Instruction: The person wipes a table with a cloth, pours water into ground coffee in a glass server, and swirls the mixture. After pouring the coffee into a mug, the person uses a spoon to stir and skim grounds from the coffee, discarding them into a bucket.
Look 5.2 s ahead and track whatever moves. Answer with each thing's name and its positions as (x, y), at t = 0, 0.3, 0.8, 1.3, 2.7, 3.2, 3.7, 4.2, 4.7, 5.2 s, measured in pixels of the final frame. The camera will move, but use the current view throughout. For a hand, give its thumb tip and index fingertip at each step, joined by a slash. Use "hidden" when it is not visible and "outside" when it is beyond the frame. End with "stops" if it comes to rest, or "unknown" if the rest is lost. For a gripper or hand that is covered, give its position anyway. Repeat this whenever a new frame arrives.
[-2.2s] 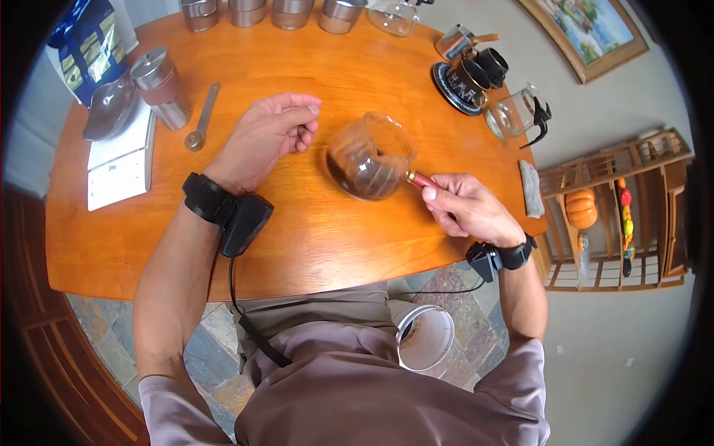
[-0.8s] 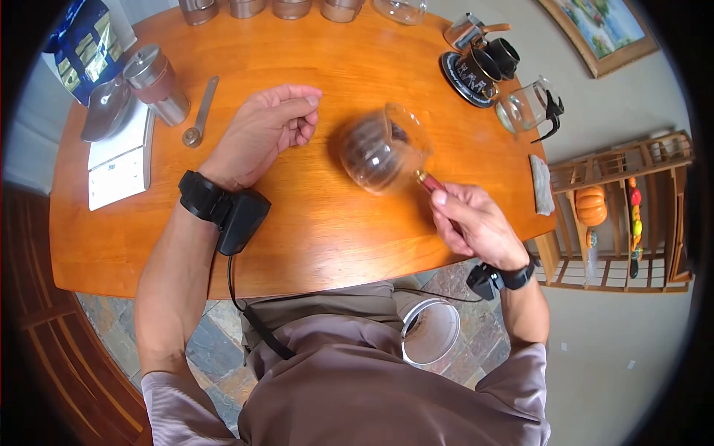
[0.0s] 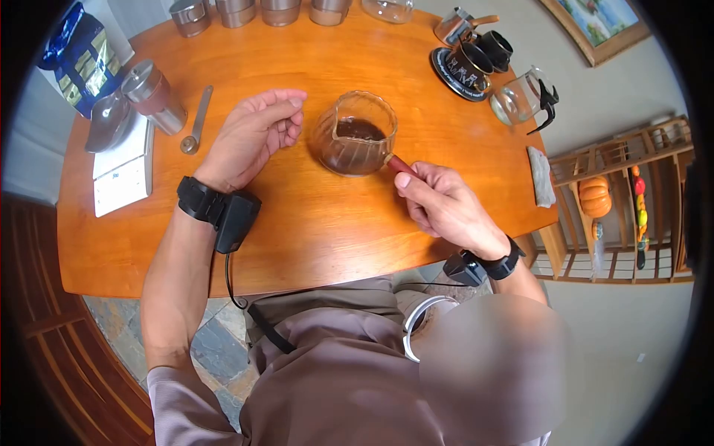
glass coffee server with red wooden handle: (356, 135) (342, 129) (342, 129) (342, 129) (342, 129) (342, 129) (342, 129) (342, 129) (342, 128) (375, 114)
left hand: (294, 100)/(306, 97) (291, 99)/(304, 98) (285, 96)/(301, 96) (282, 92)/(299, 91) (277, 92)/(297, 91) (273, 84)/(297, 88) (278, 89)/(299, 88) (285, 96)/(303, 95) (285, 100)/(298, 99) (297, 105)/(307, 104)
right hand: (400, 177)/(405, 201) (429, 229)/(420, 237) (362, 266)/(361, 252) (369, 266)/(366, 253) (374, 274)/(369, 265) (377, 284)/(371, 275) (382, 292)/(377, 283) (411, 309)/(401, 293) (374, 162)/(353, 183) (386, 173)/(399, 182)

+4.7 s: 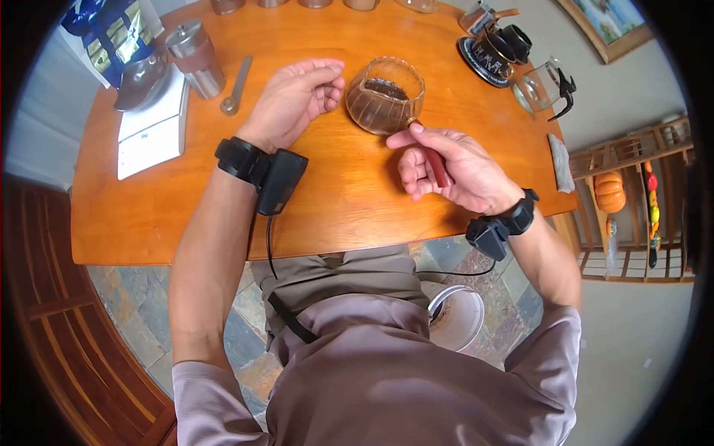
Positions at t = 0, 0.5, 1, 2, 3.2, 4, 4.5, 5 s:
glass coffee server with red wooden handle: (385, 97) (417, 85) (430, 79) (435, 101) (430, 114) (421, 106) (408, 123) (414, 135)
left hand: (332, 66)/(344, 68) (345, 71)/(352, 73) (347, 74)/(355, 75) (346, 72)/(355, 74) (342, 71)/(352, 73) (345, 71)/(352, 73) (344, 72)/(354, 72) (337, 70)/(349, 70)
right hand: (420, 124)/(399, 146) (432, 135)/(443, 145) (448, 136)/(452, 143) (476, 129)/(471, 152) (477, 138)/(464, 171) (473, 136)/(462, 168) (469, 142)/(459, 180) (468, 153)/(464, 188)

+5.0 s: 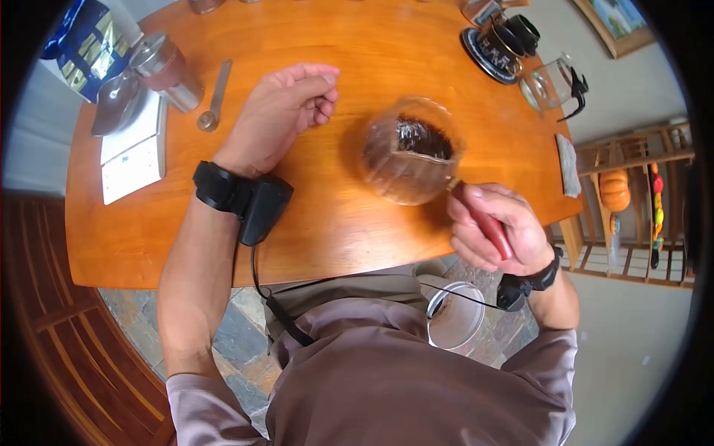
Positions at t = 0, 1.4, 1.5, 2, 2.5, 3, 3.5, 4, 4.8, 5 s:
glass coffee server with red wooden handle: (412, 152) (416, 155) (405, 145) (414, 155) (415, 136) (396, 152) (415, 142) (401, 135) (400, 148) (409, 113)
right hand: (473, 177)/(466, 219) (478, 182)/(457, 225) (475, 175)/(452, 218) (475, 182)/(453, 226) (471, 176)/(448, 217) (457, 186)/(437, 227) (464, 181)/(447, 220) (461, 180)/(439, 221) (446, 188)/(433, 218) (445, 161)/(433, 190)

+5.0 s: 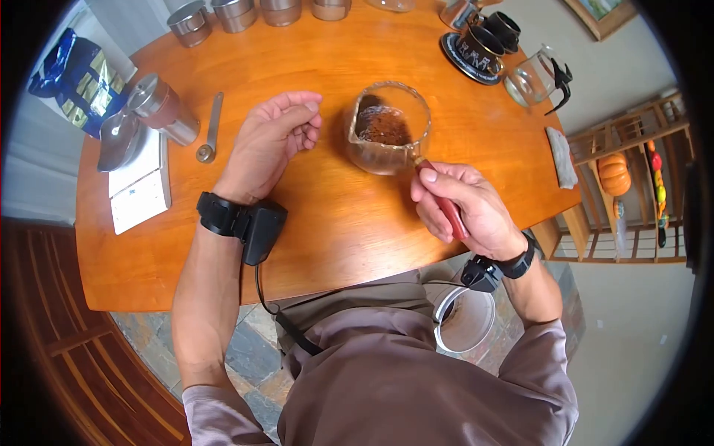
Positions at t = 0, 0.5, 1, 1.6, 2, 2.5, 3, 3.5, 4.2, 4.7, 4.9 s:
glass coffee server with red wooden handle: (388, 129) (372, 111) stops
left hand: (309, 103)/(321, 100) (311, 103)/(324, 102) (367, 313)/(412, 221) unknown
right hand: (424, 173)/(415, 201) (413, 133)/(395, 160) (525, 143)/(516, 145) (522, 145)/(515, 149) (523, 147)/(516, 150) (523, 146)/(516, 150) (521, 145)/(516, 147) (525, 144)/(516, 142) (532, 139)/(523, 131) (529, 141)/(521, 134) (527, 141)/(519, 136)

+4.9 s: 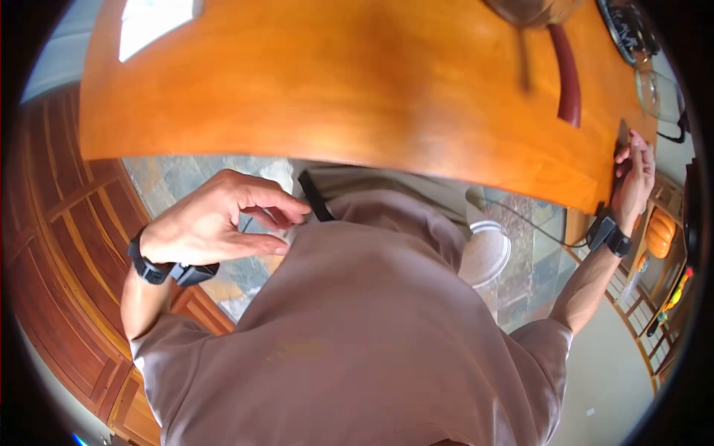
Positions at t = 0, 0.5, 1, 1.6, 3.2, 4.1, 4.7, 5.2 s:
glass coffee server with red wooden handle: (533, 9) (533, 9) outside outside outside outside stops
left hand: (285, 243)/(304, 207) outside outside outside outside unknown
right hand: (635, 140)/(629, 129) (622, 112)/(574, 83) (608, 60)/(569, 44) (624, 66)/(578, 50) (618, 92)/(574, 64) (604, 115)/(570, 79) (584, 123)/(585, 96) (577, 120)/(570, 104)

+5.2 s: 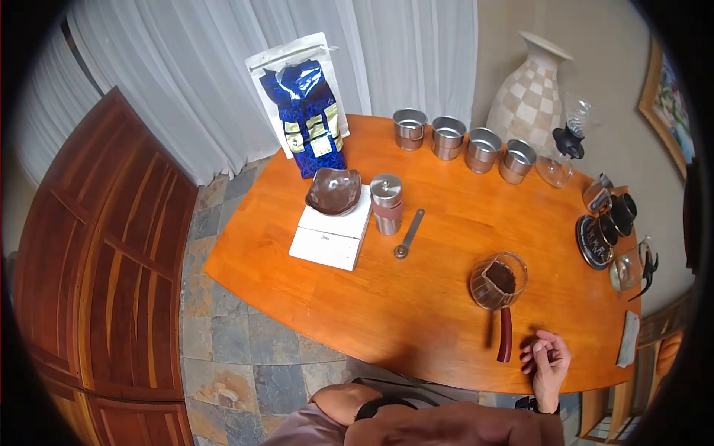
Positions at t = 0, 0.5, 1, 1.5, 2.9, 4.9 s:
left hand: outside outside outside outside/(469, 429) outside/(459, 425) outside/(472, 421)

